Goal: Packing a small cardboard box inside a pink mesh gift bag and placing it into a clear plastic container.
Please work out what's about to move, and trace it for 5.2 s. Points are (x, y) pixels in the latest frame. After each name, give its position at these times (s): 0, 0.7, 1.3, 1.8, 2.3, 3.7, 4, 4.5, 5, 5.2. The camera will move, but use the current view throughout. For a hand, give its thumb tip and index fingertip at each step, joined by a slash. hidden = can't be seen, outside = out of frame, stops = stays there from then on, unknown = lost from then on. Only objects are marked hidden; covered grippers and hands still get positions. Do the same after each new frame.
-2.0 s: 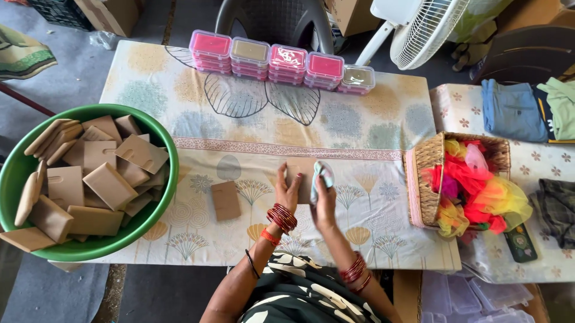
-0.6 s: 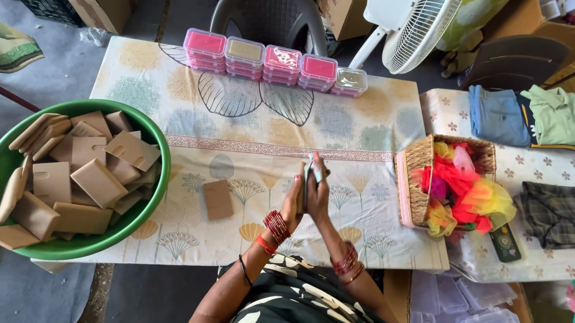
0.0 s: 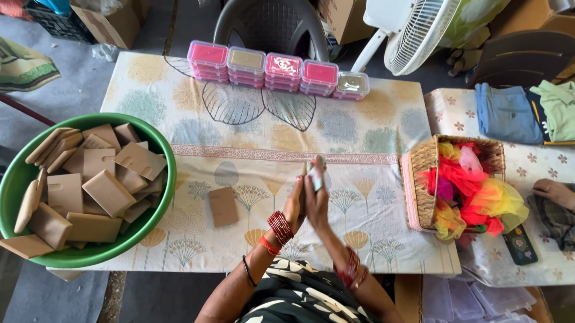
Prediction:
small brown cardboard box: (305, 187) (301, 177) (305, 192) (311, 193) (303, 197) (296, 178) (308, 192) (305, 192) (307, 187) (310, 189)
pale multicoloured wiping cloth: (317, 173) (307, 179) (312, 169) (316, 167) (308, 168) (304, 185) (315, 167) (308, 164) (321, 170) (333, 171)
left hand: (298, 177)/(307, 170) (293, 173)/(312, 169) (297, 178)/(312, 174) (301, 176)/(313, 174) (294, 173)/(309, 172) (280, 177)/(306, 174) (296, 185)/(311, 179) (296, 181)/(310, 175) (296, 178)/(312, 177) (298, 178)/(319, 178)
right hand: (309, 177)/(314, 160) (300, 190)/(306, 170) (307, 171)/(311, 153) (315, 167)/(315, 157) (308, 171)/(306, 157) (308, 189)/(308, 175) (309, 175)/(313, 155) (305, 169)/(309, 151) (317, 171)/(323, 157) (348, 160)/(338, 157)

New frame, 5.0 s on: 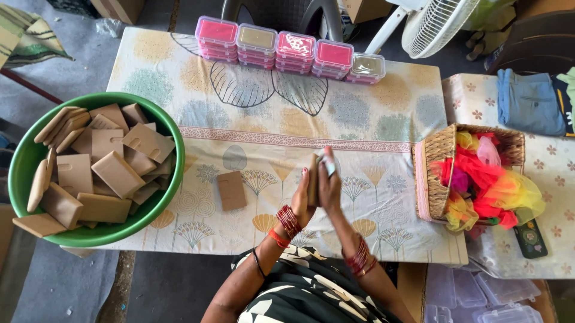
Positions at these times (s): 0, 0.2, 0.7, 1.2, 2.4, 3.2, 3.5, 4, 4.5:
small brown cardboard box: (313, 181) (316, 184) (305, 172) (302, 172) (307, 182) (284, 168) (303, 172) (298, 169) (299, 168)
pale multicoloured wiping cloth: (327, 164) (340, 165) (312, 186) (309, 181) (327, 173) (321, 201) (312, 181) (301, 192) (306, 182)
left hand: (301, 172)/(318, 171) (303, 173)/(325, 173) (295, 172)/(318, 173) (292, 172)/(313, 174) (307, 173)/(302, 170) (278, 167)/(262, 155) (295, 175)/(308, 165) (289, 172)/(309, 173) (287, 177)/(304, 174)
right hand: (323, 165)/(330, 150) (355, 154)/(344, 151) (305, 196)/(308, 175) (302, 190)/(303, 169) (322, 181)/(323, 169) (327, 205)/(322, 191) (310, 190)/(313, 167) (296, 202)/(296, 182) (308, 191)/(308, 177)

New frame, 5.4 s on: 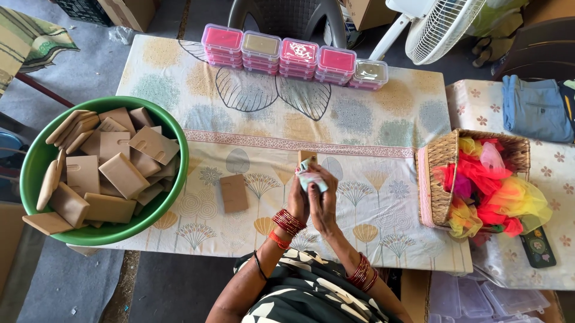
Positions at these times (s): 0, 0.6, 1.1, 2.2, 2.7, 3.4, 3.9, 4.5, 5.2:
small brown cardboard box: (306, 165) (314, 183) (307, 172) (320, 166) (313, 175) (318, 186) (316, 170) (321, 168) (317, 184)
pale multicoloured wiping cloth: (312, 177) (327, 164) (318, 170) (315, 179) (327, 175) (329, 162) (306, 186) (319, 179) (328, 172)
left hand: (295, 170)/(315, 166) (307, 177)/(315, 164) (303, 177)/(306, 159) (320, 186)/(319, 169) (297, 170)/(322, 168) (306, 179)/(322, 167) (302, 181)/(319, 174) (306, 179)/(318, 168) (310, 179)/(323, 173)
right hand: (313, 184)/(312, 172) (321, 171)/(325, 153) (316, 175)/(320, 154) (318, 182)/(318, 163) (322, 182)/(321, 164) (325, 170)/(326, 152) (309, 189)/(310, 171) (319, 184)/(318, 166) (325, 179)/(330, 161)

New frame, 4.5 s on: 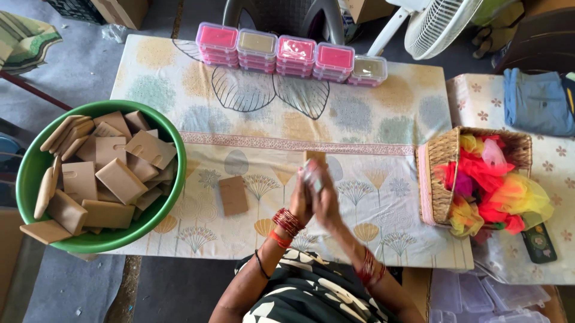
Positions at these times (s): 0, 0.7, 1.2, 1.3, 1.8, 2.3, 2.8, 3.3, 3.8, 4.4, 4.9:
small brown cardboard box: (314, 165) (311, 181) (317, 188) (312, 183) (314, 186) (308, 179) (311, 191) (319, 184) (303, 182) (304, 175) (300, 190)
pale multicoloured wiping cloth: (312, 177) (321, 169) (336, 160) (338, 163) (323, 166) (327, 171) (313, 169) (332, 155) (317, 174) (314, 182) (307, 174)
left hand: (299, 177)/(311, 165) (304, 176)/(317, 170) (303, 176)/(324, 175) (296, 172)/(318, 172) (304, 177)/(321, 175) (295, 170)/(314, 168) (301, 179)/(318, 173) (303, 175)/(322, 172) (302, 179)/(301, 172) (299, 176)/(301, 168) (296, 177)/(313, 172)
right hand: (313, 181)/(311, 163) (318, 176)/(323, 158) (347, 154)/(342, 149) (349, 156)/(344, 149) (320, 172)/(325, 153) (337, 162)/(344, 144) (318, 175)/(316, 156) (335, 162)/(337, 145) (320, 185)/(319, 169) (313, 194)/(317, 173) (309, 183)/(310, 166)

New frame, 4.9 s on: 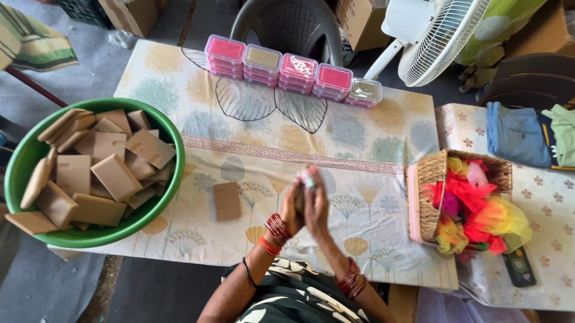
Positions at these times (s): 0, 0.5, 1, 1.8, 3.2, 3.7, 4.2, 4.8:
small brown cardboard box: (300, 196) (299, 190) (305, 187) (281, 193) (290, 204) stops
pale multicoloured wiping cloth: (307, 180) (306, 184) (303, 194) (350, 230) (348, 217) (196, 178) stops
pink mesh gift bag: (450, 203) (450, 203) (450, 203) (450, 203) (450, 203) (450, 203) (457, 207) (463, 211)
left hand: (296, 183)/(313, 179) (294, 181)/(310, 177) (296, 185)/(313, 182) (288, 205)/(279, 180) (261, 186)/(250, 170) (222, 216)/(197, 204) (247, 192)/(240, 174) (264, 225)/(267, 217)
right hand: (310, 189)/(311, 173) (308, 190)/(307, 175) (309, 201)/(306, 185) (354, 218)/(345, 214) (357, 211)/(350, 208) (261, 203)/(259, 189) (446, 182)/(447, 176) (472, 205)/(476, 204)

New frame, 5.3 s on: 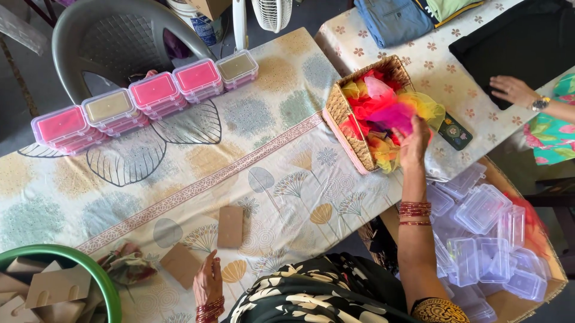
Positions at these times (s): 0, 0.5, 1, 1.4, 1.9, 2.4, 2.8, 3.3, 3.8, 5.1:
small brown cardboard box: (230, 227) (230, 227) (216, 233) (239, 221) (283, 191) stops
small brown cardboard box: (181, 265) (181, 265) hidden hidden hidden (256, 198) (283, 189) (286, 193) stops
pink mesh gift bag: (394, 117) (281, 197) (178, 260) (178, 250) (246, 203) (220, 224) (226, 226) (238, 214) (234, 214) (241, 197)
left hand: (217, 260)/(215, 251) (268, 247)/(235, 216) (190, 262)/(182, 271) (198, 255)/(165, 262) (260, 212)/(235, 210) (214, 216)/(226, 213) (216, 218)/(232, 217) (233, 221)/(229, 217) (242, 215)/(216, 208) (218, 209)/(220, 203)
right hand: (410, 117)/(409, 116) (290, 201)/(285, 203) (232, 242)/(207, 233) (242, 235)/(228, 223) (288, 207)/(282, 176) (248, 228)/(242, 209) (258, 206)/(256, 195) (238, 191)/(231, 189) (235, 199)/(229, 197) (241, 200)/(243, 199)

